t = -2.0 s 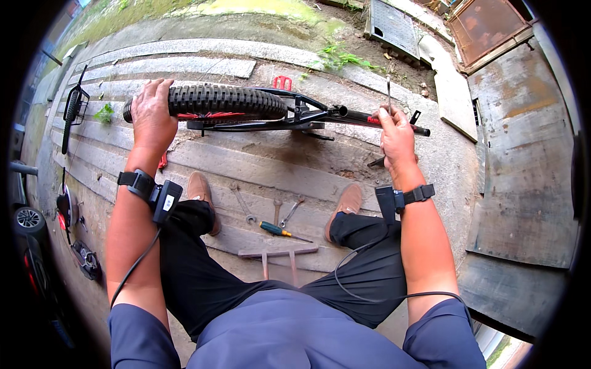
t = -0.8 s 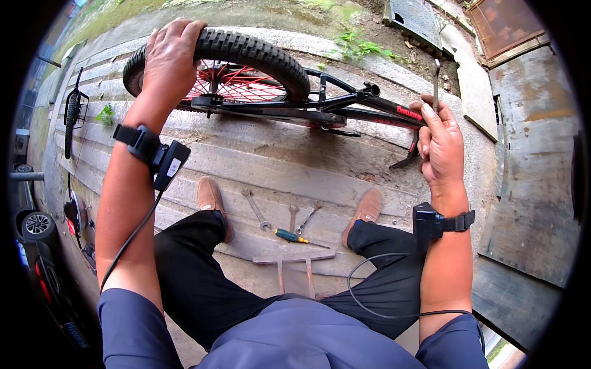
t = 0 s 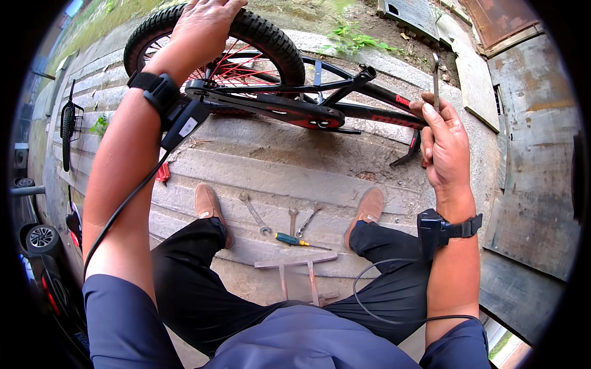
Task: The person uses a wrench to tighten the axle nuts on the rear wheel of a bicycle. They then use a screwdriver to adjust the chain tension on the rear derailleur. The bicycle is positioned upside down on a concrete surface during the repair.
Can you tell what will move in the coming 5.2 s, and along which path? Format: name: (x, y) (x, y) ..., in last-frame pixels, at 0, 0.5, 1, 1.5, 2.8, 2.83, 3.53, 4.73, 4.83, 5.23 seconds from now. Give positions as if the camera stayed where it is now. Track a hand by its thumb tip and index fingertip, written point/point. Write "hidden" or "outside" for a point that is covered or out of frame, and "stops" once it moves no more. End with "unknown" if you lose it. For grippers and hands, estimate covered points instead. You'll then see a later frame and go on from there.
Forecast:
long steel open-end wrench: (436, 90) (427, 96) (327, 189) hidden (309, 187) stops
green and yellow screwdriver: (296, 242) (296, 242) (296, 242) (296, 242) (290, 240) (288, 239) (273, 236) (343, 135) (356, 111) (369, 94)
left hand: (221, 28)/(243, 0) (177, 47)/(172, 11) (225, 211)/(215, 179) (224, 233)/(221, 200) (209, 229)/(208, 195) (209, 230)/(207, 195) (238, 234)/(235, 202) (262, 137)/(245, 112) (216, 92)/(201, 75) (187, 37)/(171, 19)
right hand: (428, 108)/(423, 96) (429, 107)/(411, 105) (337, 189)/(328, 180) (318, 198)/(312, 193) (302, 239)/(303, 231) (297, 242)/(299, 233) (283, 245)/(283, 237) (340, 142)/(349, 120) (357, 118)/(367, 101) (382, 92)/(394, 93)

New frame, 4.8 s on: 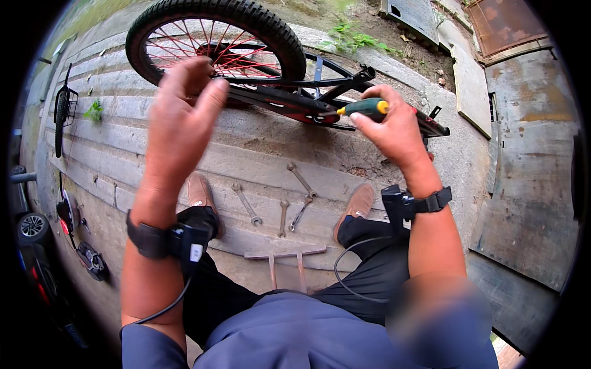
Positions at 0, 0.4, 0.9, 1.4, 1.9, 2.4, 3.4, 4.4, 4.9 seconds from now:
green and yellow screwdriver: (358, 109) (369, 90) (365, 84) (364, 83) (359, 78) (363, 86) stops
left hand: (224, 80)/(209, 63) (197, 24)/(182, 5) (195, 20)/outside (195, 23)/(182, 0) (194, 24)/(182, 0) stops
right hand: (356, 115)/(367, 99) (380, 92)/(392, 94) (379, 93)/(386, 100) (378, 87)/(390, 94) (374, 95)/(380, 89) (381, 87)/(389, 86) (383, 91)/(389, 93) stops

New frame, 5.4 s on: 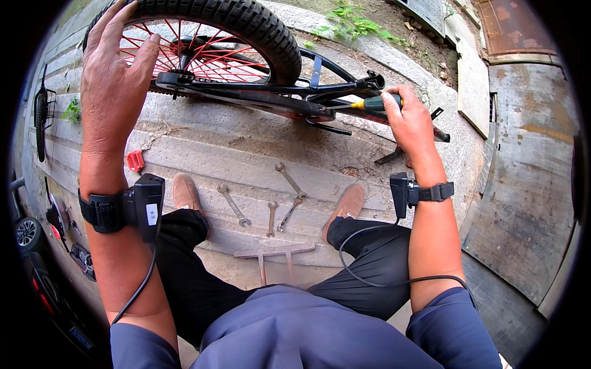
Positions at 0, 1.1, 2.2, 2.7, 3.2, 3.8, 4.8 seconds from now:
right hand: (387, 101)/(390, 96) (385, 99)/(393, 90) (380, 102)/(388, 87) (382, 95)/(392, 92) (381, 100)/(391, 92) (382, 97)/(392, 84) (383, 104)/(393, 93)

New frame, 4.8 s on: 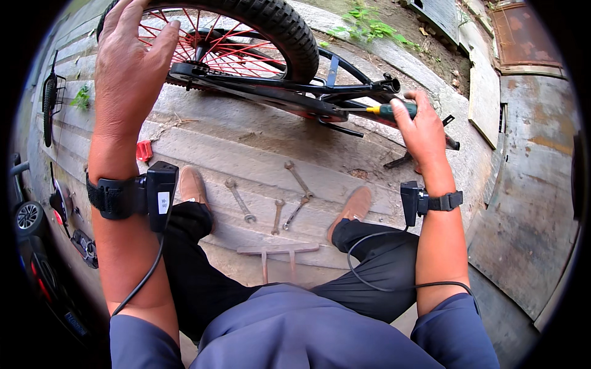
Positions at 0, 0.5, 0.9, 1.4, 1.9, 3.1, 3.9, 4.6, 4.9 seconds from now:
black and red bicycle: (288, 89) (289, 88) (287, 89) (288, 88) hidden (275, 83) stops
green and yellow screwdriver: (383, 110) (383, 110) (383, 110) (381, 108) (382, 108) (359, 143) (293, 150) (293, 139) (279, 117)
right hand: (397, 108)/(406, 97) (400, 106)/(411, 98) (399, 104)/(409, 97) (395, 110)/(405, 91) (397, 103)/(408, 91) (382, 119)/(380, 120) (347, 116)/(350, 120) (357, 108)/(359, 113) (356, 104)/(355, 108)

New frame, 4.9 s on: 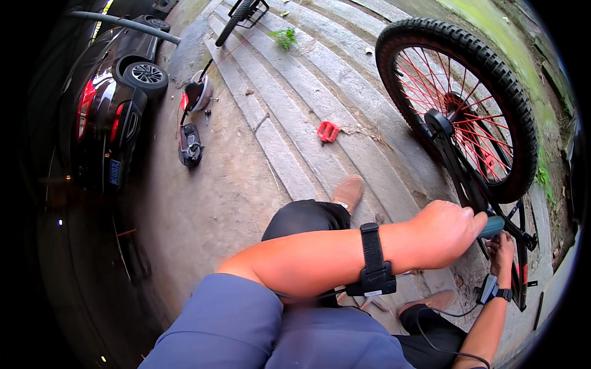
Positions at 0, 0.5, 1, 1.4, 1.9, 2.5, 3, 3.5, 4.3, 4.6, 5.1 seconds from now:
green and yellow screwdriver: (489, 228) (485, 240) (399, 334) (265, 301) (336, 317) (370, 319) (382, 315) (404, 325) (510, 287) (510, 246) (457, 224)
left hand: (460, 239)/(468, 223) (469, 257)/(478, 224) (385, 339)/(394, 315) (275, 266)/(292, 285) (269, 239)/(271, 236) (201, 178)/(211, 171) (270, 207)/(274, 203) (260, 212)/(274, 192) (437, 324)/(447, 307) (445, 313)/(451, 296) (458, 218)/(463, 237)
right hand: (500, 230)/(496, 233) (512, 271)/(513, 258) (413, 339)/(411, 334) (269, 307)/(255, 302) (326, 316)/(327, 312) (356, 317)/(359, 315) (371, 317)/(370, 312) (406, 325)/(434, 311) (516, 294)/(529, 290) (518, 261)/(525, 251) (447, 258)/(463, 244)

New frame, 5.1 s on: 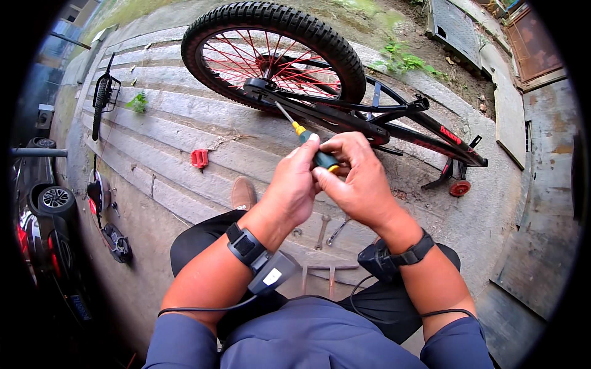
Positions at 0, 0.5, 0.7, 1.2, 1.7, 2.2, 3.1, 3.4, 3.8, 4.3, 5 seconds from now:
green and yellow screwdriver: (309, 140) (231, 125) (234, 138) (242, 142) stops
left hand: (309, 136)/(332, 148) (243, 134)/(240, 134) (245, 152)/(236, 145) (249, 155)/(238, 146) (249, 154)/(238, 144) (246, 154)/(237, 145) (245, 154)/(235, 146) (243, 154)/(234, 144) (241, 154)/(232, 142) (240, 152)/(229, 142) (245, 151)/(240, 151)
right hand: (323, 171)/(326, 149) (333, 212)/(335, 179) (335, 216)/(339, 186) (329, 219)/(331, 189) (329, 224)/(330, 192) (325, 228)/(324, 199) (320, 248)/(318, 226) (320, 249)/(320, 227) (322, 248)/(322, 228) stops

